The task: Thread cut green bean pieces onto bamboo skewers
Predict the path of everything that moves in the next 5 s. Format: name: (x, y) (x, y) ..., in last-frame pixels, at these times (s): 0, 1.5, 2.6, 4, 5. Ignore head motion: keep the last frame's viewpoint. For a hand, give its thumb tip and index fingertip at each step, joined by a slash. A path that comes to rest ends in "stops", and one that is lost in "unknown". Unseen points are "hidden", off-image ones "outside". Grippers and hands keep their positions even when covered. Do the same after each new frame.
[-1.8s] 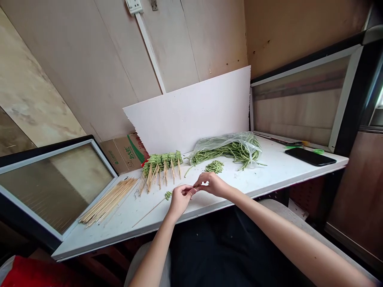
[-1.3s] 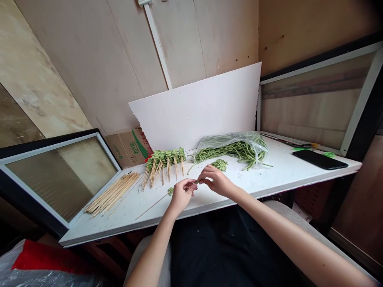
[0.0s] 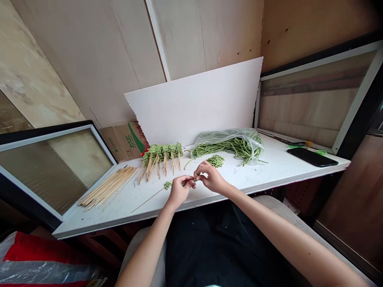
left hand: (196, 179)/(195, 181) (195, 176)/(196, 184) (198, 182)/(197, 179) (199, 182)/(198, 189) (199, 185)/(197, 176)
right hand: (196, 175)/(194, 179) (210, 171)/(213, 174) (197, 181)/(198, 178) (211, 170)/(217, 174) (198, 180)/(199, 180)

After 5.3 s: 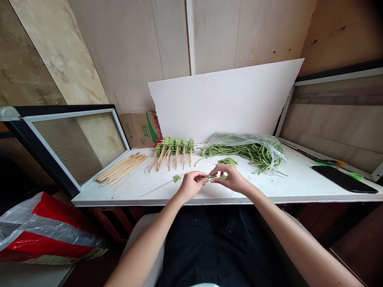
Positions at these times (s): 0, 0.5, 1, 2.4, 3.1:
left hand: (209, 179)/(209, 177) (212, 179)/(210, 176) (205, 181)/(209, 185) (206, 174)/(204, 175) (172, 182)/(170, 177)

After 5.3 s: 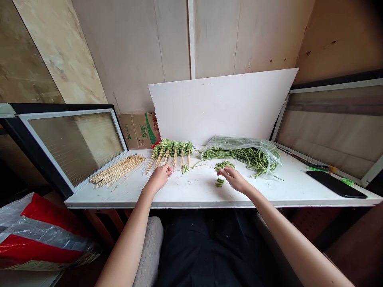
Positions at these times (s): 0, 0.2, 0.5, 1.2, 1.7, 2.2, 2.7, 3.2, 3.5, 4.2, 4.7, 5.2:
bamboo skewer with bean pieces: (177, 171) (181, 169) (187, 168) (188, 168) (188, 169) (188, 169) (188, 168) (188, 169) (188, 169) (189, 170) (191, 171) (198, 168)
cut green bean piece: (218, 172) (218, 169) (222, 164) (221, 164) (220, 164) (221, 164) (220, 163) (221, 163) (219, 164) (222, 163) (223, 160) (229, 156)
left hand: (170, 172)/(171, 174) (171, 170)/(174, 172) (174, 170)/(178, 171) (177, 170)/(180, 172) (177, 170)/(180, 172) (177, 171)/(180, 172) (175, 170)/(179, 171) (175, 172)/(180, 172) (174, 173)/(180, 173) (176, 174)/(182, 174) (181, 172)/(184, 176) (189, 173)/(187, 175)
right hand: (219, 169)/(218, 175) (219, 168)/(219, 169) (222, 164)/(220, 164) (222, 164)/(219, 167) (222, 164)/(219, 168) (222, 164)/(222, 170) (222, 162)/(218, 166) (221, 163)/(218, 166) (221, 163)/(218, 166) (221, 163)/(220, 167) (223, 161)/(221, 163) (230, 156)/(227, 158)

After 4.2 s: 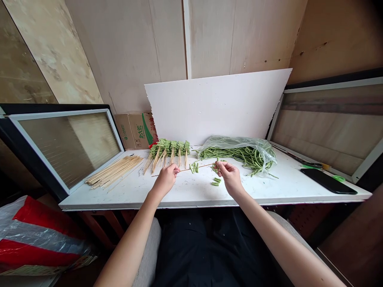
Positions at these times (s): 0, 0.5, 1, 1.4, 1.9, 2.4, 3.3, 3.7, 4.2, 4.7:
bamboo skewer with bean pieces: (186, 170) (188, 170) (194, 167) (193, 168) (190, 168) (189, 168) (191, 168) (196, 169) (194, 167) (191, 167)
cut green bean piece: (218, 163) (219, 160) (225, 155) (226, 156) (221, 159) (220, 157) (222, 157) (209, 165) (209, 163) (205, 163)
left hand: (173, 174)/(179, 174) (178, 171)/(181, 176) (186, 173)/(184, 174) (181, 171)/(184, 175) (174, 175)/(181, 176) (179, 172)/(183, 175) (176, 175)/(183, 174) (181, 174)/(185, 175) (184, 171)/(185, 174) (182, 170)/(183, 174)
right hand: (217, 162)/(216, 166) (219, 160)/(218, 162) (226, 156)/(223, 158) (224, 156)/(223, 159) (220, 159)/(220, 163) (221, 159)/(220, 160) (221, 159)/(222, 160) (210, 165)/(212, 169) (213, 164)/(209, 165) (215, 184)/(214, 184)

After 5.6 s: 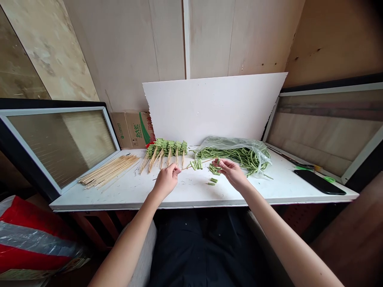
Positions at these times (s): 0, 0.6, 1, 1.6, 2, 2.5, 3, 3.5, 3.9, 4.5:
cut green bean piece: (218, 162) (219, 160) (220, 160) (217, 163) (217, 163) (217, 161) (218, 161) (207, 165) (207, 166) (202, 163)
right hand: (219, 161)/(215, 162) (222, 159)/(216, 160) (222, 160)/(218, 160) (219, 161)/(216, 162) (217, 162)/(215, 163) (219, 159)/(218, 161) (219, 159)/(218, 161) (209, 164)/(210, 169) (209, 163)/(208, 167) (208, 183)/(211, 182)

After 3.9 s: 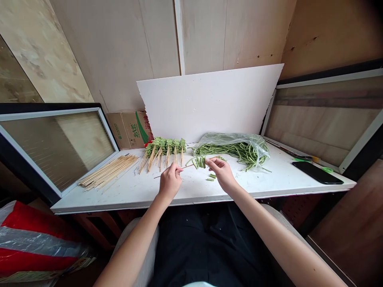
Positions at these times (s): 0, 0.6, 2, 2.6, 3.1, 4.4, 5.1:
cut green bean piece: hidden (210, 179) (219, 156) (218, 158) (217, 159) (220, 156) (218, 155)
right hand: (207, 160)/(207, 164) (207, 180)/(210, 178) (221, 156)/(218, 156) (220, 157)/(218, 158) (219, 158)/(217, 160) (220, 154)/(219, 156) (219, 154)/(218, 156)

